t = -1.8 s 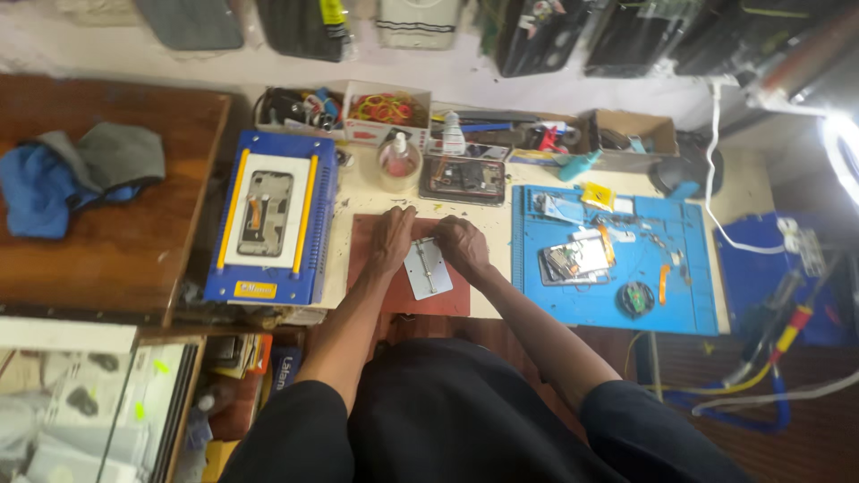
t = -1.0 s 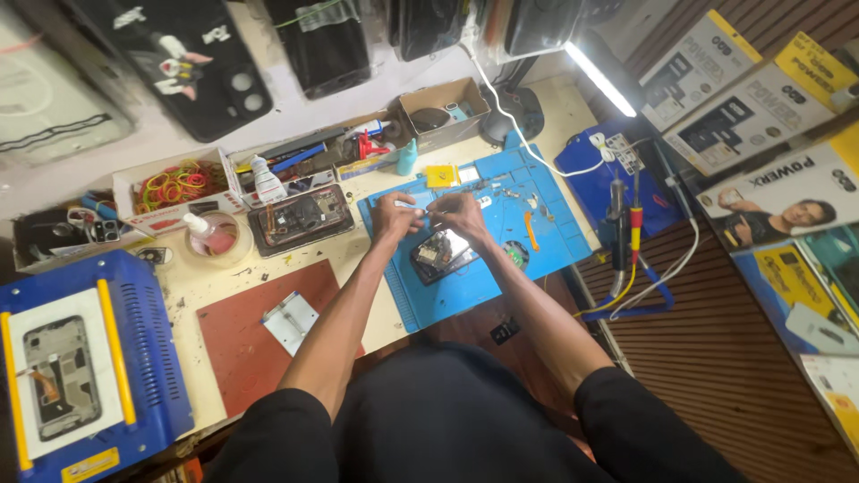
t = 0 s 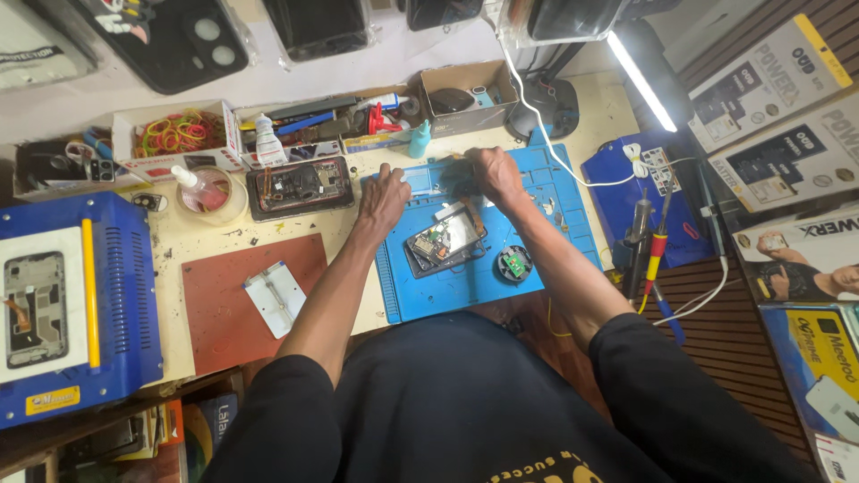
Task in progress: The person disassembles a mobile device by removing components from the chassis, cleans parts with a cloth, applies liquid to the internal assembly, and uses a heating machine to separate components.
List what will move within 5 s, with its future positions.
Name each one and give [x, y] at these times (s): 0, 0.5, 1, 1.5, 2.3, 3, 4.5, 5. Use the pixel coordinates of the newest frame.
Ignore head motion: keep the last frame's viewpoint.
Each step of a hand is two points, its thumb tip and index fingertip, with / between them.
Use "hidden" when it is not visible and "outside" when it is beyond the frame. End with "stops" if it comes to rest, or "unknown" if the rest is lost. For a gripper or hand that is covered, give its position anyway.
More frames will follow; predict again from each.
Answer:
small yellow card packet: [456, 174] [426, 201] stops
loose orange flex cable: [541, 240] [541, 240] [541, 240] [541, 240] [541, 240] [541, 240] [541, 240] [522, 211]
left hand: [403, 195]/[401, 196] [417, 218]/[411, 211] [444, 283]/[430, 233] [441, 257]/[430, 224] [453, 221]/[453, 211] outside/[245, 479] [483, 250]/[485, 241] [474, 230]/[476, 221]
right hand: [474, 164]/[467, 160] [465, 199]/[466, 182] [470, 216]/[478, 209] [490, 236]/[488, 228] [500, 221]/[502, 210] [263, 479]/[269, 480] [556, 249]/[558, 243] [527, 227]/[528, 225]

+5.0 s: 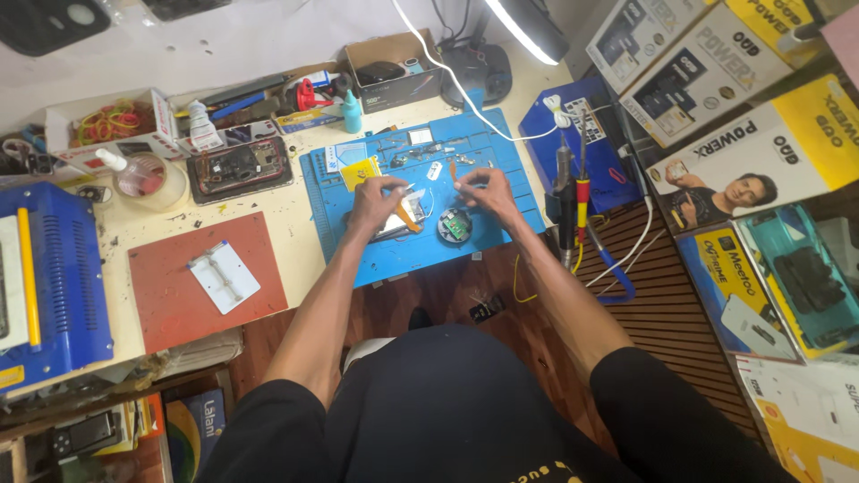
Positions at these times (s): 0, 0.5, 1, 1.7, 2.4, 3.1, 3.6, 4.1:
loose orange flex cable: [454, 172] [416, 186] [388, 201] hidden hidden hidden hidden hidden
left hand: [401, 192]/[405, 184] [400, 180]/[408, 181] [387, 191]/[386, 187] [449, 187]/[451, 183] [502, 200]/[505, 213] [498, 198]/[501, 209] [492, 198]/[498, 208] [497, 191]/[505, 203]
right hand: [456, 186]/[459, 185] [427, 200]/[428, 182] [424, 217]/[426, 212] [500, 187]/[501, 184] [515, 236]/[536, 201] [535, 215]/[535, 199] [536, 219]/[537, 200] [510, 228]/[503, 211]

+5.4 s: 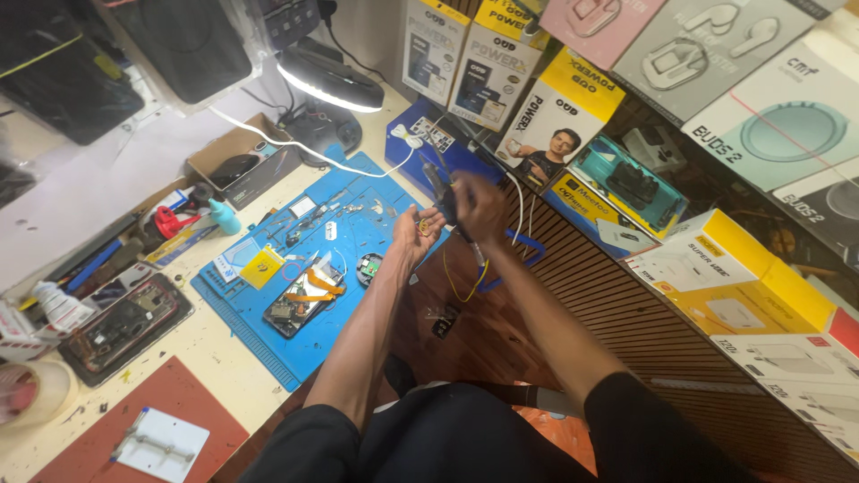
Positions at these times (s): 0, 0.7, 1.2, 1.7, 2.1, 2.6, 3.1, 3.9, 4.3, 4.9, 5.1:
small printed plastic parts pouch: [432, 136] [449, 148] [480, 183] [461, 243] [306, 289] outside outside hidden hidden hidden hidden
left hand: [412, 204]/[435, 210] [392, 215]/[412, 227] [421, 226]/[442, 230] [412, 239]/[415, 258] [257, 304]/[270, 321] outside outside outside outside outside outside
right hand: [461, 180]/[455, 175] [479, 184]/[461, 159] [494, 203]/[488, 198] [484, 254]/[484, 245] [294, 305]/[289, 287] outside outside outside outside outside outside

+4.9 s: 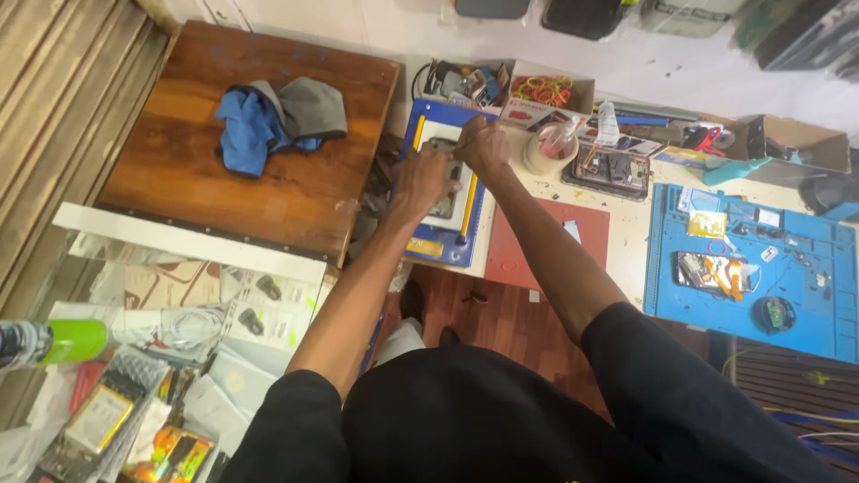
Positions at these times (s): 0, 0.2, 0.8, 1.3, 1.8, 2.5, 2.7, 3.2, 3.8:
left hand: [458, 188]/[444, 159] [445, 209]/[445, 174] [438, 210]/[439, 193] [437, 210]/[437, 196] [422, 197]/[436, 189] [409, 210]/[434, 190] [408, 210]/[435, 191] [414, 206]/[437, 188] [424, 212]/[437, 188]
right hand: [459, 142]/[475, 130] [466, 165]/[471, 164] [448, 275]/[456, 263] [440, 240]/[453, 236] [439, 223]/[437, 194] [439, 219]/[435, 194] [440, 220]/[436, 194] [439, 220]/[435, 194] [426, 220]/[435, 198]

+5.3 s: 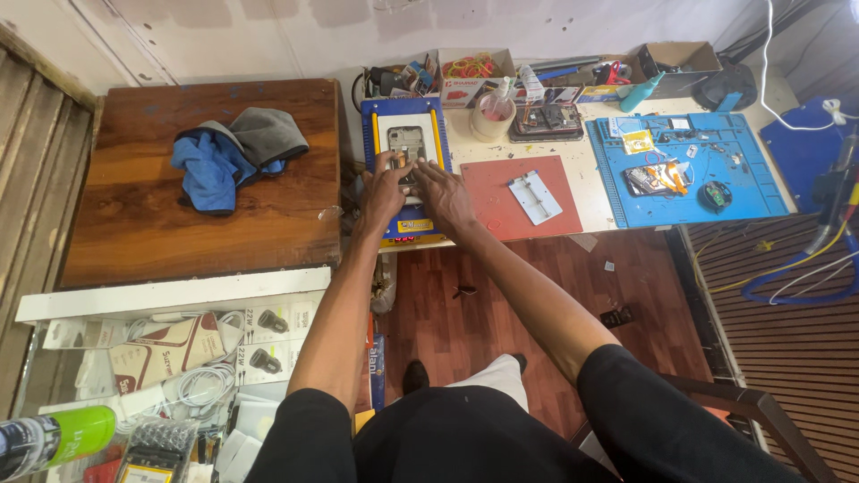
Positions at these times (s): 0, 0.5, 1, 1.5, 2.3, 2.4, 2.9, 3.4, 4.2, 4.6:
left hand: [401, 196]/[411, 167] [403, 196]/[412, 166] [405, 196]/[415, 166] [413, 193]/[413, 166] [525, 180]/[525, 172] [554, 195]/[553, 186] [655, 196]/[653, 187] [680, 149]/[675, 145] [657, 113]/[658, 104] [656, 111]/[656, 100]
right hand: [414, 190]/[416, 164] [416, 189]/[416, 166] [415, 200]/[417, 165] [442, 217]/[420, 190] [519, 214]/[528, 181] [556, 220]/[559, 204] [694, 227]/[692, 221] [729, 182]/[728, 175] [679, 99]/[671, 96] [660, 109]/[661, 108]

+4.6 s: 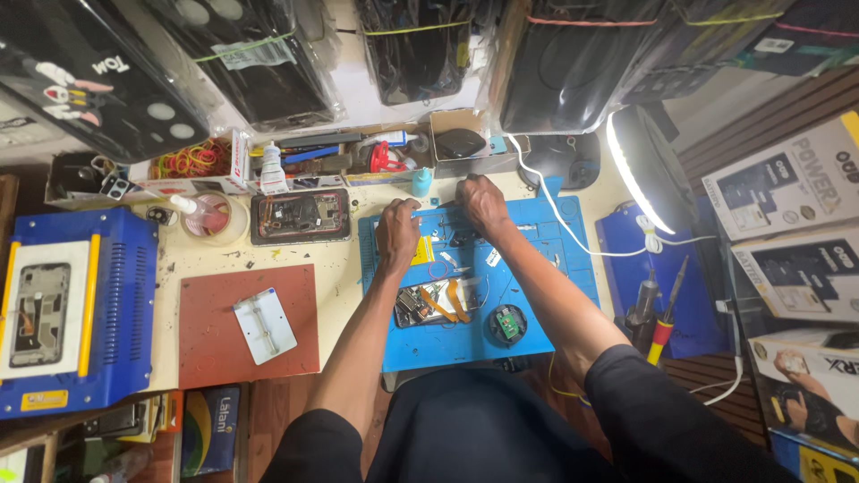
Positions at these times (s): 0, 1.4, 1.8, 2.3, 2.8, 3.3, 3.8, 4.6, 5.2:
left hand: [419, 220]/[417, 207] [396, 217]/[395, 208] [370, 226]/[363, 215] [372, 243]/[365, 238] [382, 256]/[375, 250] [201, 437]/[196, 417] outside outside outside
right hand: [462, 195]/[465, 194] [433, 203]/[436, 198] [443, 216]/[439, 209] [451, 234]/[452, 224] [443, 245]/[447, 246] [211, 464]/[211, 457] outside outside outside

